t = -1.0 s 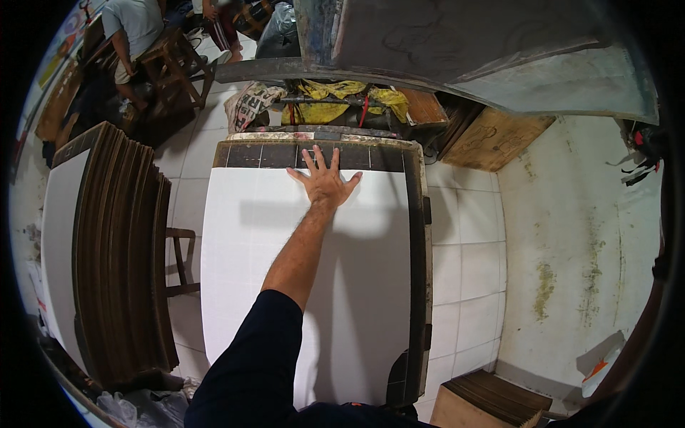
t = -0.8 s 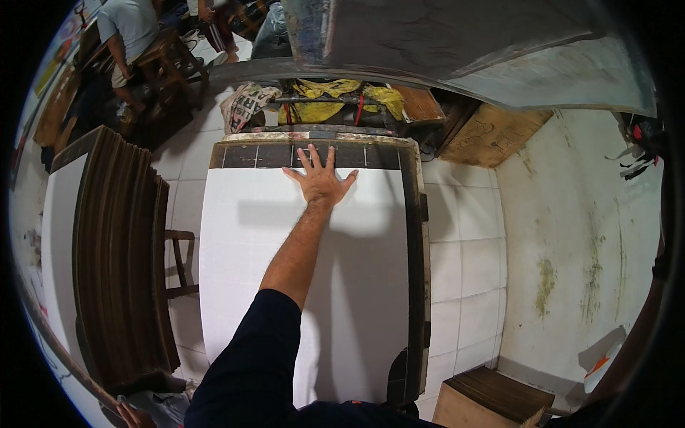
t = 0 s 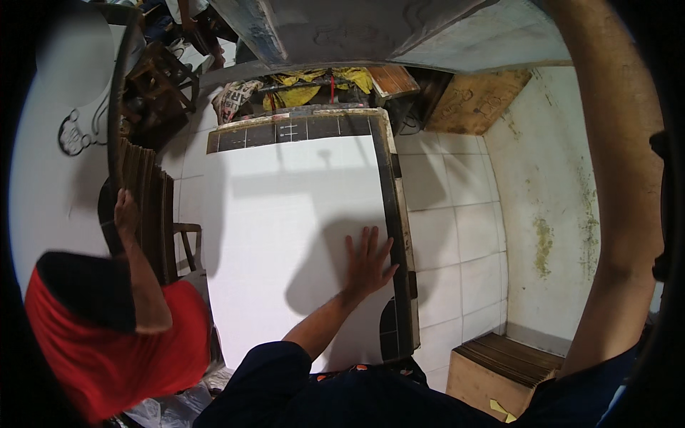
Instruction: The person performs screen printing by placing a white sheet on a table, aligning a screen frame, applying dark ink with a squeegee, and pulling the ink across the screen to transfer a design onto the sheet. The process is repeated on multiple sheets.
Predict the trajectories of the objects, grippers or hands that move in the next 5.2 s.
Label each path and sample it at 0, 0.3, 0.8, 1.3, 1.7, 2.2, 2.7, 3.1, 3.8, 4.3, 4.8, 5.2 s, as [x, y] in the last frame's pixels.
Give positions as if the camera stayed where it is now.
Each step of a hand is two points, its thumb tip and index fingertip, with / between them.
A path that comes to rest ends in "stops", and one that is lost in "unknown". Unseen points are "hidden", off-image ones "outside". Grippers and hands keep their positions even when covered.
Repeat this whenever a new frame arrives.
hinged wooden screen printing frame: [396, 30] [382, 27] [389, 155] [383, 224] [380, 220] [373, 218] [370, 218] [373, 218] [379, 216] [378, 222] [388, 219] [390, 221]
ink-stained squeegee: hidden hidden hidden [356, 286] [358, 279] [355, 195] [339, 154] [347, 209] [353, 288] [359, 290] stops
left hand: [396, 265]/[390, 238] [393, 261]/[384, 231] [307, 276]/[244, 228] [323, 305]/[294, 280] [320, 306]/[293, 279] [323, 311]/[296, 283] [324, 313]/[297, 284] [323, 310]/[298, 282] [322, 299]/[297, 273] [319, 307]/[293, 278] [312, 312]/[285, 282] [316, 306]/[292, 279]
right hand: outside outside [346, 191]/[408, 107] [354, 294]/[359, 282] [361, 280]/[358, 270] [360, 200]/[353, 188] [347, 158]/[341, 147] [354, 215]/[346, 203] [378, 297]/[388, 280] [402, 295]/[392, 298] [402, 294]/[398, 294] [501, 299]/[488, 296]

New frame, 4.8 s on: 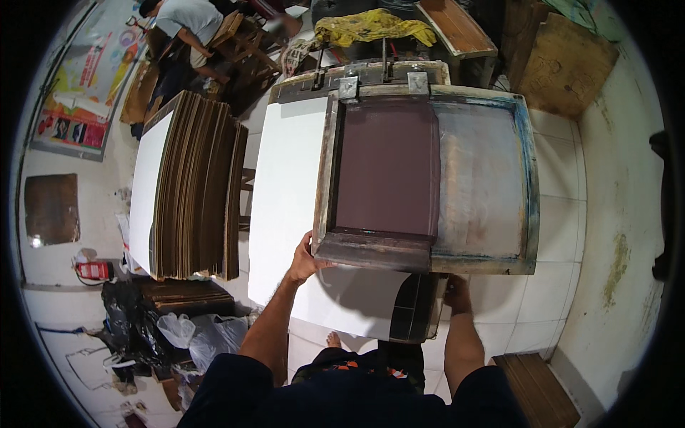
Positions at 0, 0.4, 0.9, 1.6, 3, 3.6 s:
small hammer: hidden [550, 296] [471, 299] [440, 267] stops
left hand: [337, 264]/[321, 229] [342, 258]/[328, 227] [350, 252]/[337, 222] [349, 253]/[336, 223] [320, 281]/[311, 271] [335, 369]/[327, 364]
right hand: [451, 276]/[447, 275] [552, 317]/[541, 308] [459, 295]/[480, 295] [436, 269]/[451, 259] [456, 332]/[459, 328] [451, 339]/[453, 338]

